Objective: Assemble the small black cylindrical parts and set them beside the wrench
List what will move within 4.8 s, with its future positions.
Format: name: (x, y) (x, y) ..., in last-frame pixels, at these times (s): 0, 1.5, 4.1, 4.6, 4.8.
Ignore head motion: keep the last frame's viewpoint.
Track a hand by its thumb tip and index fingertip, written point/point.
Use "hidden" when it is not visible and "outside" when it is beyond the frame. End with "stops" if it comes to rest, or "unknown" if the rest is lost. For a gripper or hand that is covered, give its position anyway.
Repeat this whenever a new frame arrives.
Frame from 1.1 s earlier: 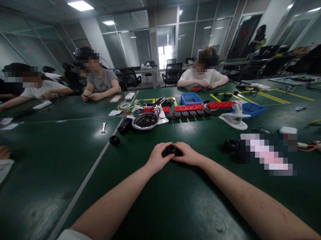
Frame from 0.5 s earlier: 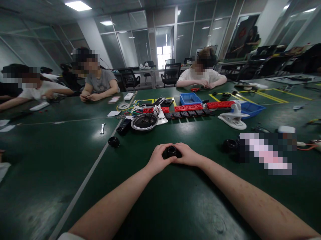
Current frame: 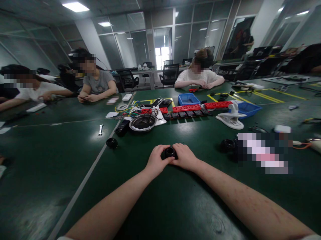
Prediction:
right hand: (168, 161)/(172, 151) (170, 162)/(169, 150) (280, 148)/(284, 144) unknown

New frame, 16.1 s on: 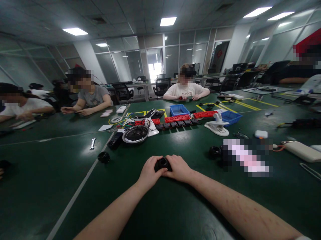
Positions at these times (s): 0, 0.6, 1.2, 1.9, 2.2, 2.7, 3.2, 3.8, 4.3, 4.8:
black cylindrical part: (162, 164) (161, 163) (161, 163) (161, 163) (161, 165) (159, 163) (118, 164) (121, 163) (115, 156) hidden
black ring cap: hidden hidden hidden hidden hidden (172, 153) (170, 158) stops
left hand: (165, 168)/(164, 158) (164, 168)/(162, 159) (164, 168)/(162, 159) (164, 168)/(162, 159) (164, 172)/(163, 162) (162, 167)/(158, 160) (121, 167)/(110, 165) (127, 162)/(126, 159) (136, 158)/(128, 150) (133, 155)/(128, 149)
right hand: (162, 173)/(165, 162) (163, 171)/(166, 162) (164, 172)/(168, 165) (164, 172)/(167, 163) (163, 164)/(163, 153) (174, 149)/(171, 153) (168, 162)/(167, 153) (168, 164)/(168, 155) (167, 165)/(165, 153) (167, 164)/(165, 154)

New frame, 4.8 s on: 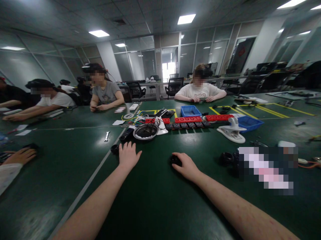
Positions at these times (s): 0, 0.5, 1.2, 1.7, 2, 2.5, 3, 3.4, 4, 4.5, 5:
black ring cap: (175, 160) (175, 160) (171, 163) (145, 157) (119, 139) (118, 141) (118, 144) (118, 147) (119, 151) stops
black cylindrical part: (226, 159) (226, 159) (226, 159) (226, 159) (226, 159) (226, 159) (226, 159) (226, 159) (224, 156) (173, 173) (171, 172)
left hand: (142, 151)/(137, 144) (137, 151)/(134, 150) (165, 166)/(164, 153) (150, 162)/(149, 156) (125, 140)/(119, 133) (122, 141)/(117, 133) (128, 147)/(126, 143) (142, 146)/(138, 138) (174, 176)/(173, 164) (172, 179)/(171, 163) (172, 181)/(174, 167)
right hand: (174, 164)/(172, 154) (174, 164)/(171, 155) (171, 167)/(174, 145) (174, 159)/(175, 148) (174, 161)/(173, 152) (174, 161)/(173, 151) (174, 161)/(173, 153) (178, 156)/(175, 148) (223, 159)/(218, 150) (175, 186)/(167, 157) (176, 185)/(170, 172)

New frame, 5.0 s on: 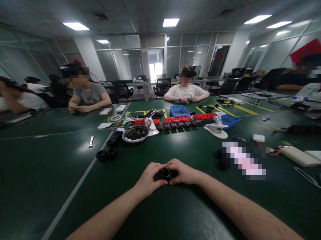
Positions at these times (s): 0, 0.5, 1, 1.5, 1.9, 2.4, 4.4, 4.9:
black cylindrical part: (165, 174) (164, 168) (168, 171) (170, 172) (168, 168) (170, 171) stops
left hand: (167, 182)/(168, 168) (167, 174)/(165, 164) (167, 177)/(169, 165) (170, 179)/(171, 166) (170, 174)/(168, 165) (170, 178)/(172, 167) stops
right hand: (170, 186)/(164, 173) (164, 178)/(166, 165) (168, 185)/(170, 171) (174, 184)/(166, 173) (168, 177)/(172, 167) (174, 182)/(172, 172) (193, 173)/(183, 168) (176, 183)/(174, 171)

